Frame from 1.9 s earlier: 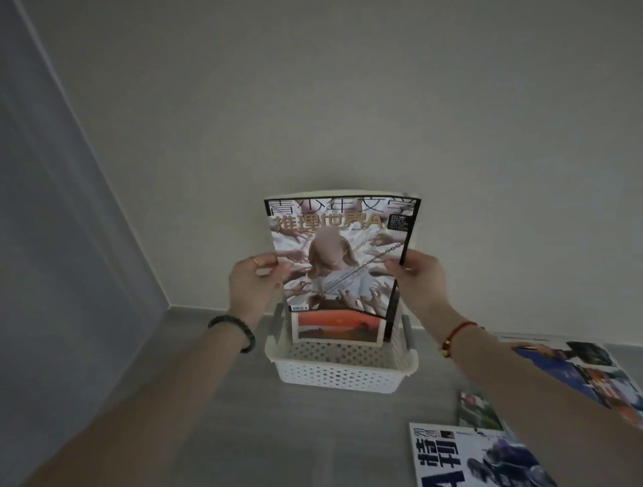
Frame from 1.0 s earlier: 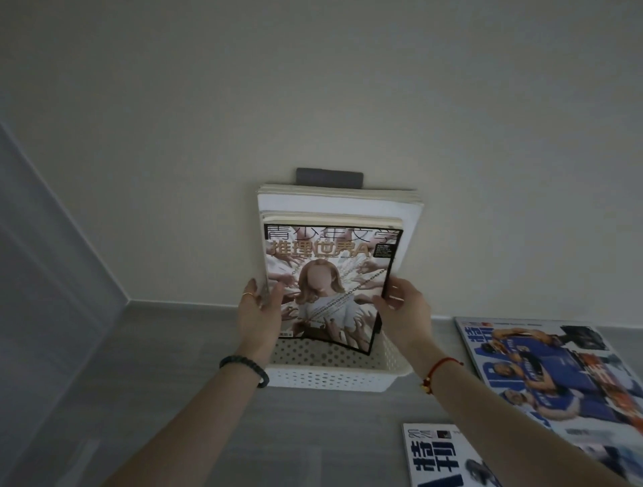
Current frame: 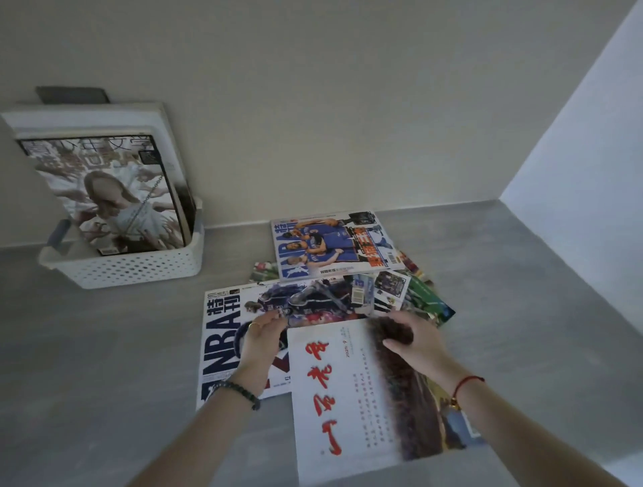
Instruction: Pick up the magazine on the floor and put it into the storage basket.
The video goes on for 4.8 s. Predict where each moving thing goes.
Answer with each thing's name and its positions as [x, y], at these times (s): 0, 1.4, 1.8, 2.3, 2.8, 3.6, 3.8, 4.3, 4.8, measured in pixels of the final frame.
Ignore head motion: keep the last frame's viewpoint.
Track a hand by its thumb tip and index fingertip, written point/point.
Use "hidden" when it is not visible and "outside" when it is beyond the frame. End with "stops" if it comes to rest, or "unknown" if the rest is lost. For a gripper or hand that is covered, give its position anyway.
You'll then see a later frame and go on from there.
white magazine with red title and brown landscape: [377, 394] [290, 248] [178, 231] [81, 126] [114, 191] [105, 174] [112, 182] [114, 189] [114, 189]
stack of white-edged magazines: [90, 120] [90, 120] [90, 120] [90, 120] [90, 120] [74, 98] [84, 107] stops
left hand: [287, 320]/[284, 311] [231, 318]/[220, 300] [123, 258]/[113, 248] [8, 152]/[10, 140] [53, 194]/[47, 189] [40, 159]/[53, 164] [46, 166]/[56, 169] [54, 203]/[52, 203] [204, 275]/[205, 275]
right hand: [382, 341]/[385, 312] [327, 250]/[330, 240] [214, 236]/[215, 224] [160, 151]/[154, 144] [169, 188]/[176, 179] [136, 167]/[156, 148] [140, 174]/[163, 153] [211, 186]/[220, 169] [336, 260]/[341, 242]

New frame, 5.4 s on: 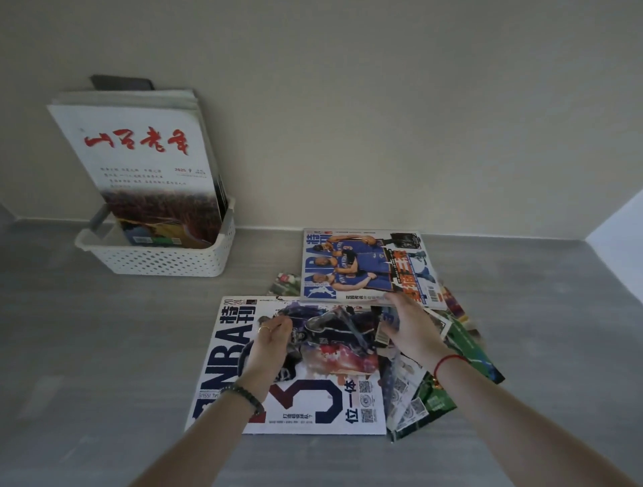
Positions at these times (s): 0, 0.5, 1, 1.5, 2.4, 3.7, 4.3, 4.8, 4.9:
navy NBA magazine with Wolves player cover: [370, 267] [372, 260] [338, 213] [169, 164] [146, 178] stops
white NBA magazine with large 3: [296, 362] [296, 362] [296, 362] [296, 362] [296, 362] [296, 362] [296, 367] [290, 335] [283, 318]
left hand: [291, 320]/[290, 318] [290, 307]/[297, 311] [280, 249]/[290, 251] [95, 180]/[97, 173] [101, 188]/[89, 184] [138, 285]/[151, 298] [210, 400]/[209, 397] [185, 339]/[212, 341] [199, 331]/[212, 330]
right hand: [379, 322]/[383, 292] [382, 291]/[374, 282] [410, 201]/[399, 222] [238, 177]/[233, 175] [199, 185]/[196, 182] [294, 298]/[311, 257] [315, 435]/[319, 370] [327, 349]/[316, 348] [322, 328]/[306, 334]

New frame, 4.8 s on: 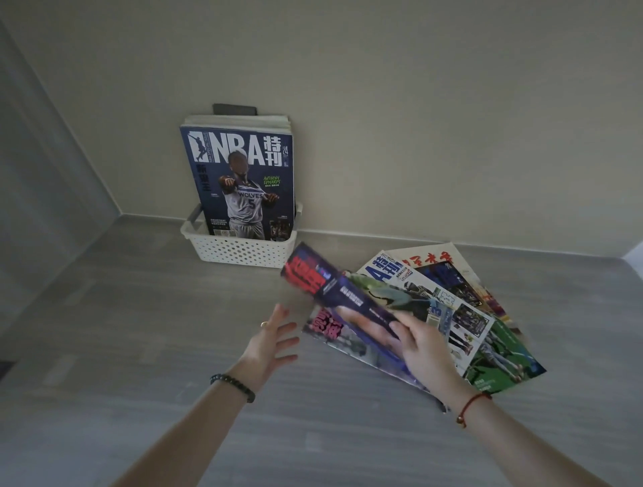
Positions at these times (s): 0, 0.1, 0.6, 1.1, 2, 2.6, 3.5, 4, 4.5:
white NBA magazine with large 3: [357, 313] [356, 297] [317, 235] [262, 193] [234, 146] [240, 180] [254, 135] stops
left hand: [278, 305]/[292, 314] [291, 300]/[292, 305] [262, 219]/[290, 234] [248, 178]/[256, 177] [190, 142]/[190, 138] [211, 183]/[204, 168] [295, 294]/[287, 292] [352, 347]/[352, 346] [343, 335]/[348, 313]
right hand: [393, 322]/[384, 321] [392, 302]/[380, 305] [338, 213]/[320, 211] [219, 233]/[210, 218] [276, 143]/[271, 137] [267, 194]/[292, 173] [409, 308]/[424, 276] [408, 366]/[420, 331] [416, 323]/[424, 297]

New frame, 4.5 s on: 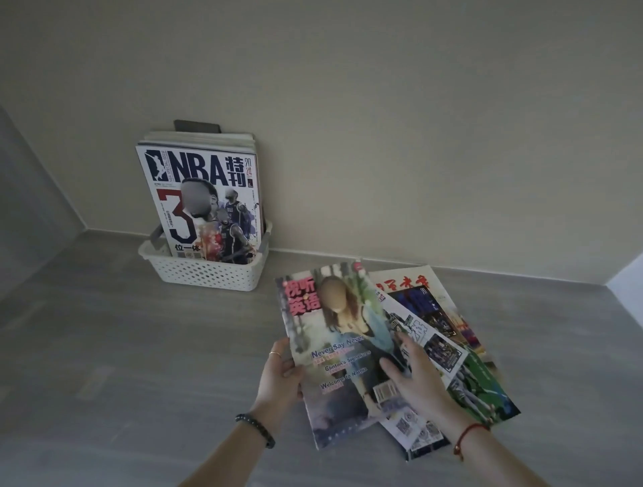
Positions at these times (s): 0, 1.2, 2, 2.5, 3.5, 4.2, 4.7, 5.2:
English magazine with woman and pink title: [344, 349] [219, 215] [201, 212] [201, 212] [201, 212] [201, 212] hidden hidden
white NBA playoffs magazine with several players: [427, 351] [427, 351] [427, 351] [378, 360] [361, 317] [224, 168] [228, 221] [217, 215]
left hand: [300, 370]/[305, 346] [161, 202]/[153, 197] [207, 247]/[201, 239] [315, 343]/[314, 351] [313, 320]/[319, 292] [134, 164]/[137, 157] [159, 211]/[154, 206] [166, 217]/[154, 217]
right hand: [378, 359]/[390, 328] [241, 206]/[242, 205] [327, 267]/[322, 255] [412, 345]/[421, 327] [404, 294]/[404, 282] [252, 171]/[251, 169] [250, 214]/[250, 215] [267, 225]/[266, 218]

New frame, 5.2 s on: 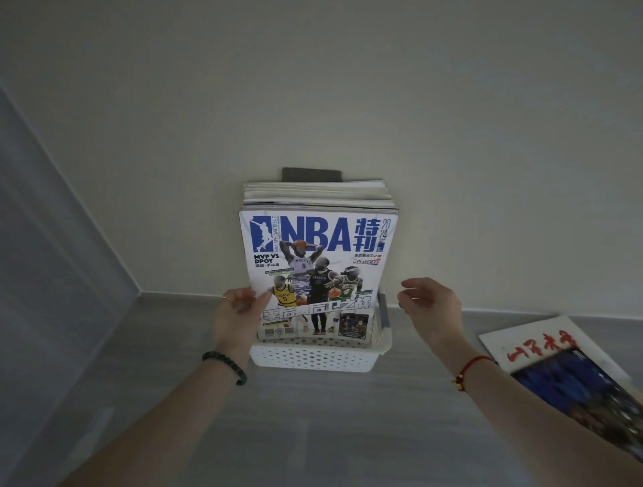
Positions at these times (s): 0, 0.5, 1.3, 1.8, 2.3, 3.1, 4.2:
dark NBA magazine with green court cover: [583, 402] [583, 402] [637, 484] [642, 454] [529, 348] [321, 260] [319, 279]
left hand: [270, 293]/[258, 295] [421, 361]/[416, 362] [585, 474]/[572, 472] [617, 463]/[611, 428] [513, 380]/[498, 326] [258, 277]/[256, 264] [278, 250]/[267, 235]
right hand: [402, 294]/[399, 285] [599, 381]/[600, 368] outside outside [565, 328]/[531, 326] [377, 266]/[379, 269] [343, 262]/[358, 239]

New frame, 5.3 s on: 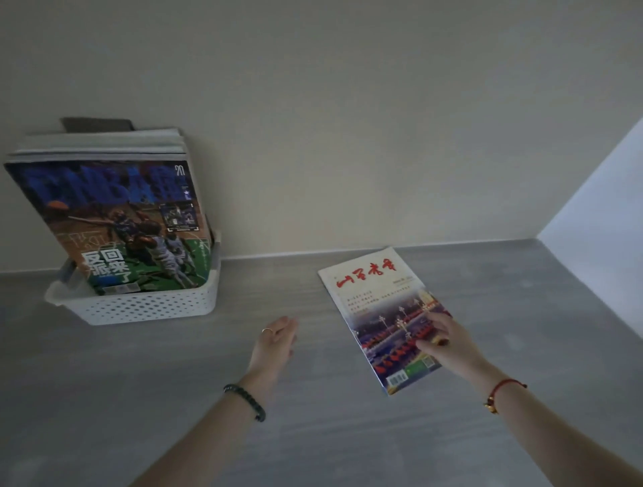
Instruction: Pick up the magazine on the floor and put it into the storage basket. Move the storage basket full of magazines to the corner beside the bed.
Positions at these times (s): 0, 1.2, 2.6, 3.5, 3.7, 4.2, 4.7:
white magazine with red title and purple night scene: [387, 316] [353, 238] [161, 234] [152, 229] [154, 230] [131, 251] outside
white perforated storage basket: [139, 302] [139, 302] [139, 302] [139, 302] [144, 303] [132, 332] outside
stack of white-edged magazines: [100, 141] [100, 141] [142, 150] [141, 146] [140, 145] [93, 155] outside
left hand: [295, 320]/[290, 317] [317, 249]/[323, 233] [96, 219]/[94, 203] [91, 274]/[90, 261] [73, 294]/[85, 280] [55, 345]/[59, 324] outside
right hand: [413, 344]/[422, 316] [411, 242]/[408, 235] [160, 221]/[187, 197] [195, 267]/[228, 243] [209, 282]/[215, 264] [188, 287]/[203, 270] [55, 362]/[71, 343]

